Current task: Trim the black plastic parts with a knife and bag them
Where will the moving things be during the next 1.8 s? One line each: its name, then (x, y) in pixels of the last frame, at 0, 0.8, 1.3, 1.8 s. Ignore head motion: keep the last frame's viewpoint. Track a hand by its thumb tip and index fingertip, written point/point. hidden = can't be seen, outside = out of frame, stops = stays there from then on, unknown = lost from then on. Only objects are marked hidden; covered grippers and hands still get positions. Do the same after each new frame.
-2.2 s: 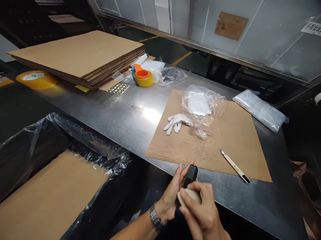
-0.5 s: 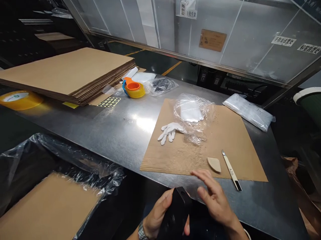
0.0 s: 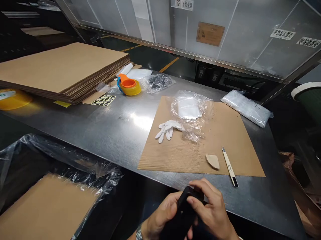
left hand: (177, 200)/(198, 210) (182, 199)/(194, 221) (183, 201)/(193, 230) (182, 198)/(193, 230)
right hand: (190, 200)/(188, 188) (197, 202)/(196, 203) stops

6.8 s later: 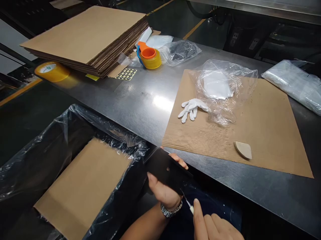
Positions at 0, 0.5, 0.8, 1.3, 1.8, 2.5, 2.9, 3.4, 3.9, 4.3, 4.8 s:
black plastic housing: (168, 171) (169, 171) (173, 169) (181, 167) (182, 167) (182, 169) (183, 169) (183, 167) (183, 168) stops
cream-handled trimming knife: hidden hidden hidden (214, 200) (212, 206) stops
left hand: (149, 169)/(163, 149) (152, 170)/(164, 151) (157, 162)/(175, 153) (172, 152)/(188, 156) (173, 152)/(189, 157) (170, 153)/(190, 157) (173, 153)/(191, 157) (174, 152)/(190, 156) (174, 152)/(192, 156) stops

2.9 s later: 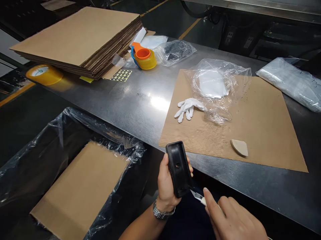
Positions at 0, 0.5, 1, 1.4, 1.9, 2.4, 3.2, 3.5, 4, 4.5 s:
black plastic housing: (179, 169) (179, 166) (179, 167) (180, 169) (179, 169) (181, 169) (182, 169) (182, 168) (183, 165) (196, 174)
cream-handled trimming knife: (208, 204) (207, 203) (207, 202) (208, 203) (208, 204) (210, 202) (210, 199) (210, 197) (225, 206) (265, 151)
left hand: (169, 153)/(187, 156) (170, 152)/(187, 155) (170, 152)/(188, 155) (169, 154)/(189, 157) (169, 154)/(188, 157) (171, 153)/(190, 159) (175, 151)/(192, 159) (173, 152)/(192, 158) (174, 150)/(192, 156) (192, 156)/(208, 164)
right hand: (211, 205)/(206, 190) (215, 205)/(206, 189) (215, 204)/(207, 190) (220, 206)/(208, 192) (222, 208)/(207, 192) (221, 204)/(208, 188) (226, 201)/(212, 197) (218, 198)/(213, 203) (217, 185)/(211, 203) (258, 155)/(259, 147)

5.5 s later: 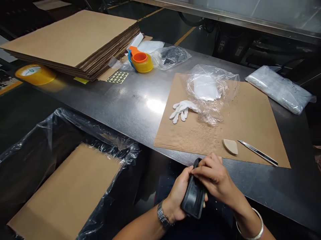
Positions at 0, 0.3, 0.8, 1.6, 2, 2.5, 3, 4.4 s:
black plastic housing: (195, 190) (196, 191) (193, 193) (195, 193) (197, 197) (195, 191) (190, 184) (207, 174)
left hand: (194, 167)/(206, 182) (195, 168)/(208, 184) (201, 169)/(204, 175) (194, 169)/(209, 188) (195, 171)/(212, 198) (189, 171)/(201, 179) (184, 164)/(198, 172) (199, 181)/(205, 165)
right hand: (196, 173)/(191, 175) (199, 172)/(193, 166) (186, 195)/(185, 193) (202, 171)/(197, 163) (211, 155)/(206, 157) (204, 163)/(199, 164) (195, 192)/(193, 167) (211, 158)/(209, 159)

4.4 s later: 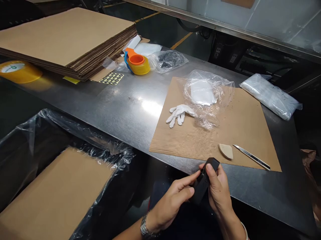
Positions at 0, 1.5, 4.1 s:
black plastic housing: (204, 181) (203, 183) (202, 146)
left hand: (196, 188)/(202, 171) (198, 188)/(203, 178) (189, 122)/(192, 120)
right hand: (208, 164)/(205, 165) (204, 169)/(208, 164) (211, 91)/(209, 95)

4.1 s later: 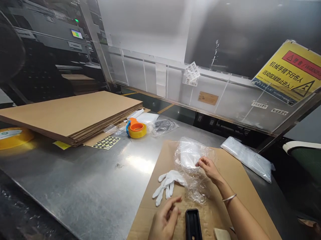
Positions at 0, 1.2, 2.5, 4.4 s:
black plastic housing: (193, 227) (193, 227) outside hidden
small clear plastic bag: (191, 159) (196, 203) outside hidden
left hand: (178, 205)/(181, 198) (196, 209)/(193, 223) outside/(171, 228) outside
right hand: (197, 160)/(196, 163) (196, 213)/(206, 223) outside unknown

